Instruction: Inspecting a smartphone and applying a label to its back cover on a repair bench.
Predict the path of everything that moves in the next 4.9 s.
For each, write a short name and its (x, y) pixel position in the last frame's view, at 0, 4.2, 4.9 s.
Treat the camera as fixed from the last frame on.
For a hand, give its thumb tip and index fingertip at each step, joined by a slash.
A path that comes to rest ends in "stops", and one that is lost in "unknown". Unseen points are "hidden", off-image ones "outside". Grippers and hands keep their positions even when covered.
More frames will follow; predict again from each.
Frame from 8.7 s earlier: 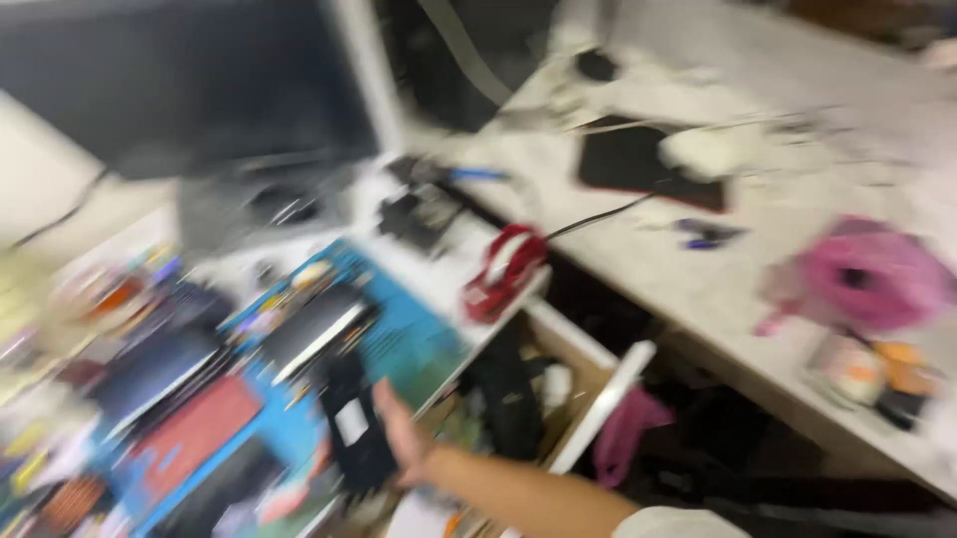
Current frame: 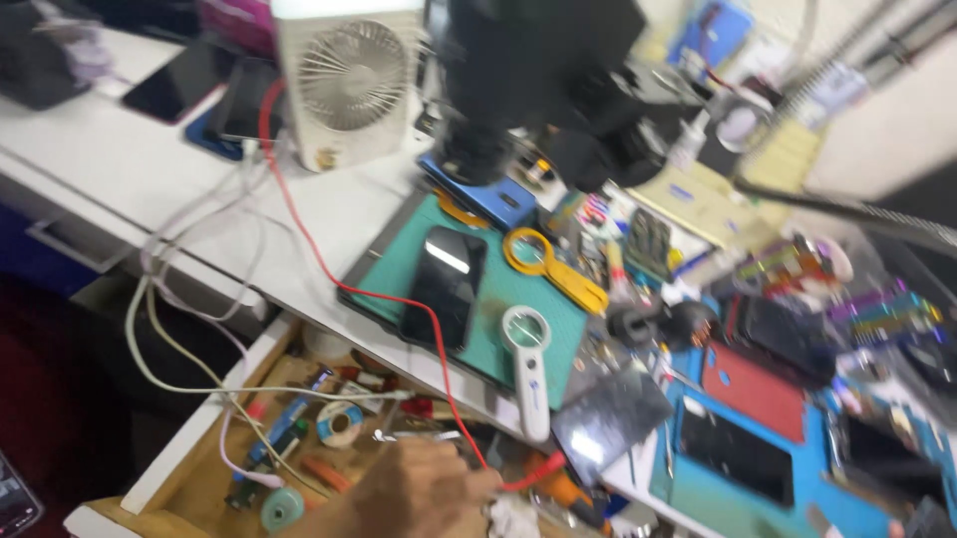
dark smartphone with red charging cable: (610, 424) hidden (670, 449)
right hand: outside/(921, 485) outside outside

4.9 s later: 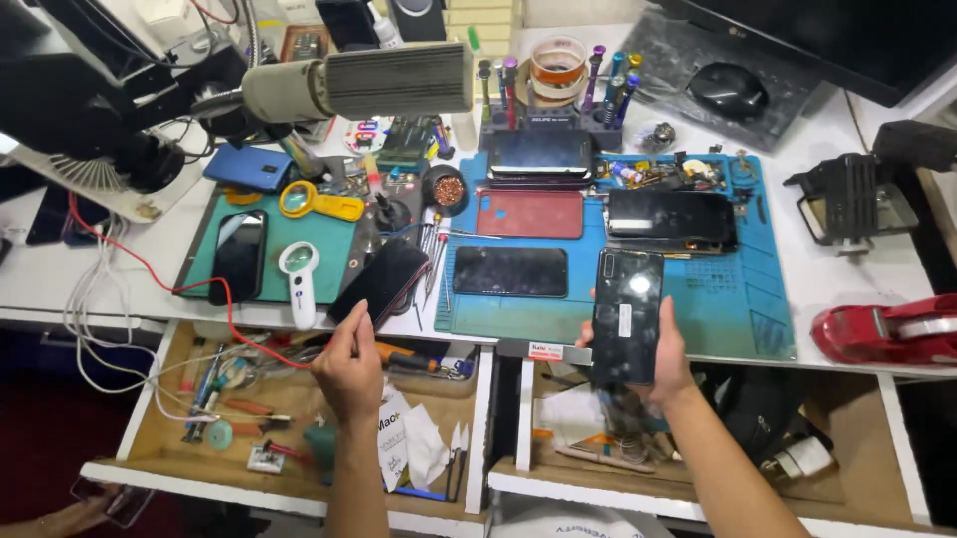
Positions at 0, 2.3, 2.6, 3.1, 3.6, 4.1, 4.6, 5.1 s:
black smartphone with white sticker: (627, 318) (630, 320) (625, 317) (625, 316) (636, 313) (637, 325) (649, 317) (643, 310)
clear plastic strip with red and white label: (544, 351) (551, 354) (545, 352) (545, 352) (550, 339) (553, 349) (574, 348) hidden
right hand: (674, 295)/(591, 290) (678, 296)/(603, 301) (670, 295)/(589, 297) (669, 293)/(591, 295) (679, 291)/(604, 287) (681, 303)/(604, 296) (688, 290)/(628, 277) (678, 295)/(608, 297)

